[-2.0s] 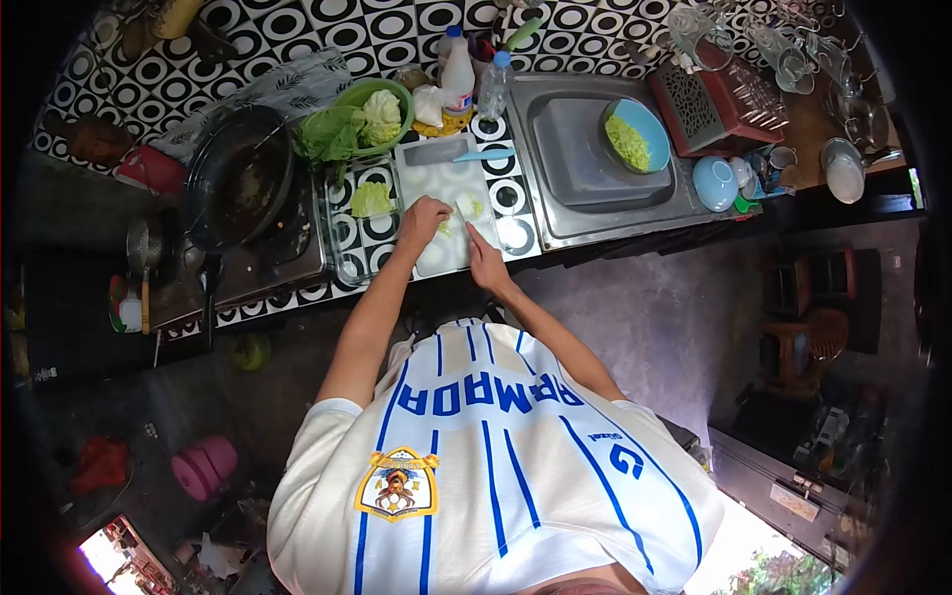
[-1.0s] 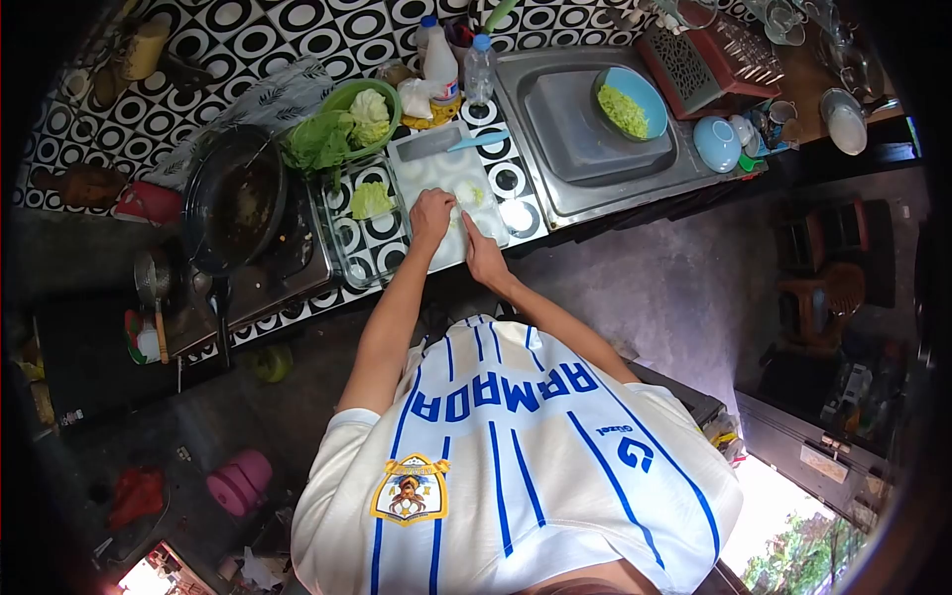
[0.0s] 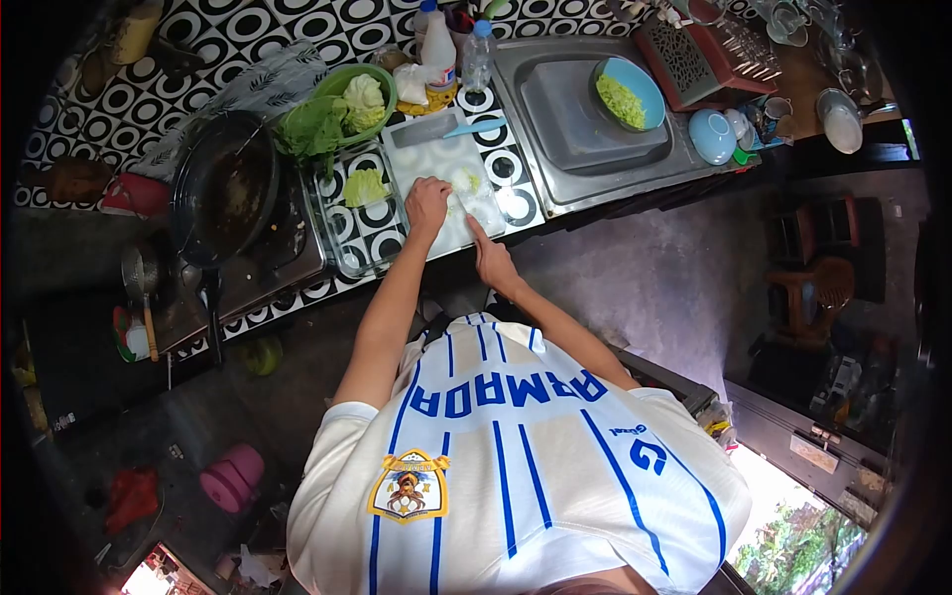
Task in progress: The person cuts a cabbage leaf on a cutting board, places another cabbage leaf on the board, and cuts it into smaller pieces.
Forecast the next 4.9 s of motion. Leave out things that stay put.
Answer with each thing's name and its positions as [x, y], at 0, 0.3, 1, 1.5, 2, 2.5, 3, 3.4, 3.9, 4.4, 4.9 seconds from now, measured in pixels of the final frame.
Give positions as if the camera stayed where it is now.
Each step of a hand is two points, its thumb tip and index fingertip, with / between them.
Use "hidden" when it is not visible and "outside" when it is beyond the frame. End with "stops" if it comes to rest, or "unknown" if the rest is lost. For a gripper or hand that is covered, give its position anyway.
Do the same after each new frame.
small knife with blue handle: [466, 214] [474, 216] [457, 203] [459, 210] [460, 203] [451, 199] [464, 219] [458, 204] [449, 199] [456, 219] [457, 207]
right hand: [477, 244]/[473, 217] [481, 241]/[480, 212] [466, 232]/[462, 201] [473, 240]/[466, 210] [472, 232]/[467, 205] [461, 224]/[458, 196] [480, 249]/[473, 219] [470, 233]/[465, 204] [457, 224]/[455, 195] [471, 247]/[462, 217] [466, 233]/[463, 204]

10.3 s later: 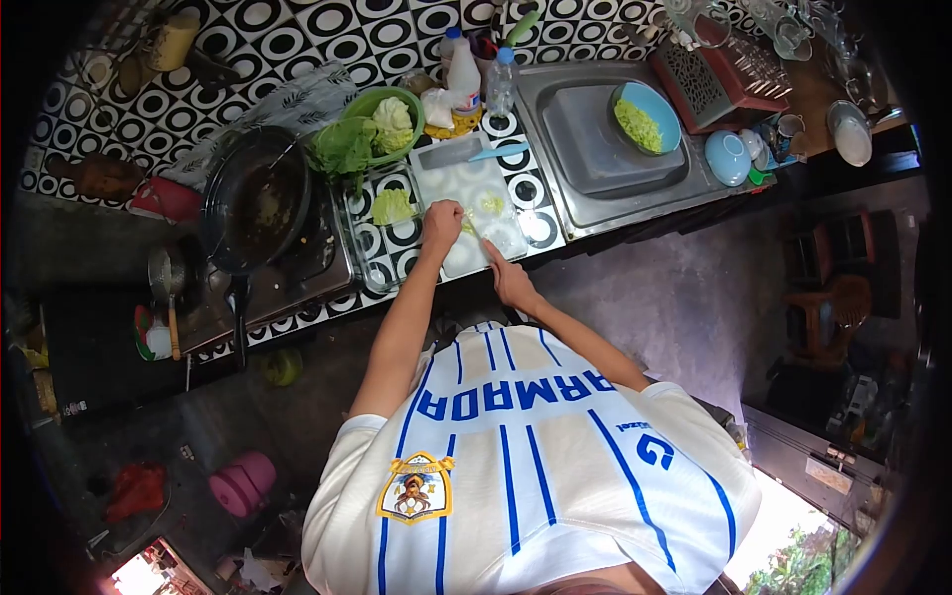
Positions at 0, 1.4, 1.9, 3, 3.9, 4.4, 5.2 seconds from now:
small knife with blue handle: [482, 241] [491, 219] [483, 225] [472, 211] [488, 238] [472, 218] [491, 247]
right hand: [494, 266]/[488, 238] [495, 244]/[495, 218] [492, 247]/[488, 224] [478, 235]/[477, 209] [498, 265]/[494, 238] [479, 240]/[476, 214] [503, 271]/[496, 246]

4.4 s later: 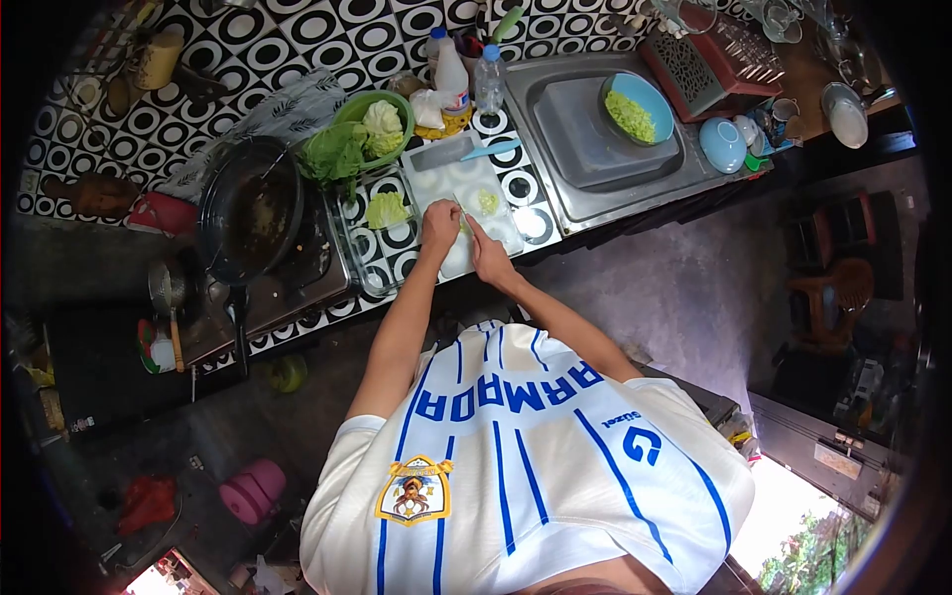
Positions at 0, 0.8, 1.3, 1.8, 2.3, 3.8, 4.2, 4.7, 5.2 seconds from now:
small knife with blue handle: [466, 217] [487, 246] [467, 220] [463, 214] [485, 243] [484, 221] [475, 221] [465, 218] [472, 233]
right hand: [474, 239]/[470, 214] [499, 269]/[491, 245] [479, 243]/[473, 219] [474, 234]/[467, 210] [498, 267]/[491, 242] [496, 247]/[490, 219] [484, 243]/[478, 217] [473, 239]/[468, 215] [485, 256]/[478, 231]

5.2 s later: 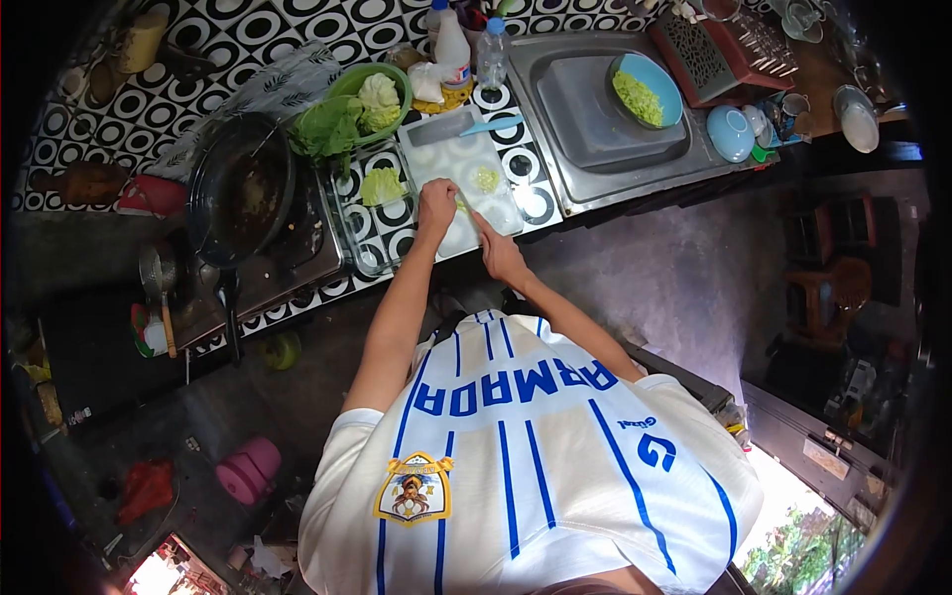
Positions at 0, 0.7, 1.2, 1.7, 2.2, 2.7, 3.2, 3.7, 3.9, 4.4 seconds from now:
small knife with blue handle: [470, 211] [465, 198] [460, 191] [481, 213] [465, 197] [476, 215] [467, 200] [467, 202] [485, 219] [486, 240]
small pale cabbage piece: [460, 205] [458, 205] [458, 203] [459, 204] [459, 203] [459, 203] [458, 204] [458, 203] [459, 204] [472, 187]
left hand: [451, 190]/[455, 187] [453, 187]/[449, 181] [450, 186]/[448, 183] [450, 187]/[447, 178] [449, 188]/[448, 182] [443, 189]/[445, 182] [443, 190]/[439, 176] [442, 187]/[436, 175] [444, 190]/[438, 179] [444, 191]/[441, 191]
right hand: [484, 236]/[477, 210] [477, 218]/[470, 194] [474, 211]/[465, 188] [494, 233]/[486, 210] [477, 216]/[469, 195] [488, 236]/[482, 212] [480, 218]/[472, 196] [479, 221]/[472, 199] [497, 240]/[490, 219] [498, 249]/[495, 239]

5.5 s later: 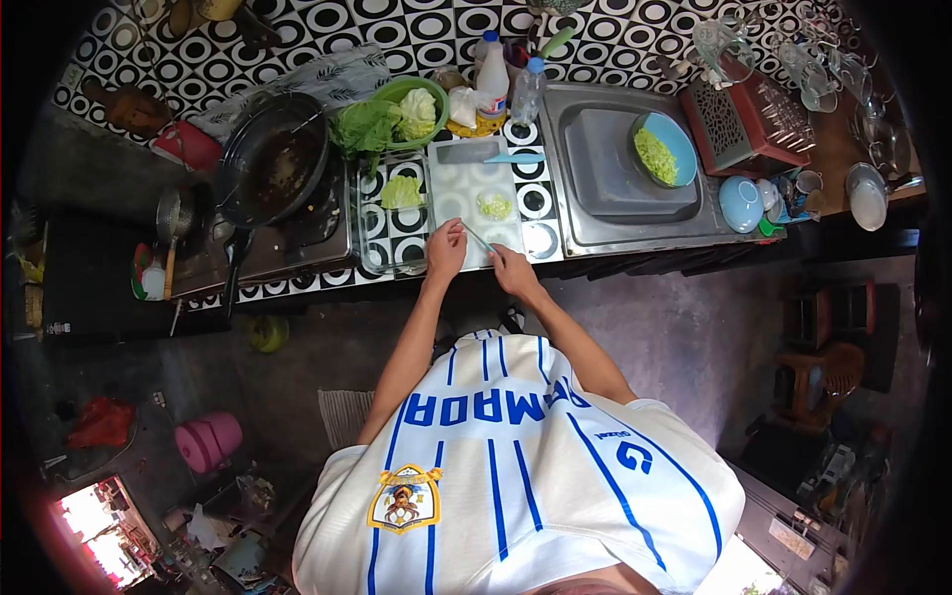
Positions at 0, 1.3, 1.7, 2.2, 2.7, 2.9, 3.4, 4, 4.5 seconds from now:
small knife with blue handle: [486, 245] [496, 185] [507, 186] stops
light green cabbage leaf: [402, 193] [402, 193] [402, 193] [396, 191] [388, 200] [398, 213] [395, 232] [398, 220] [396, 214]
left hand: [464, 233]/[459, 219] [481, 249]/[471, 226] [408, 205]/[388, 189] [381, 202]/[372, 185] [380, 214]/[368, 192] [380, 234]/[371, 209] [385, 248]/[374, 217] [398, 223]/[391, 217] [388, 213]/[388, 204]
right hand: [492, 253]/[493, 245] [520, 197]/[515, 185] [445, 186]/[442, 172] [405, 177]/[402, 173] [401, 200]/[396, 193] [408, 233]/[402, 230] [408, 234]/[402, 230] [412, 213]/[411, 194] [403, 213]/[407, 206]

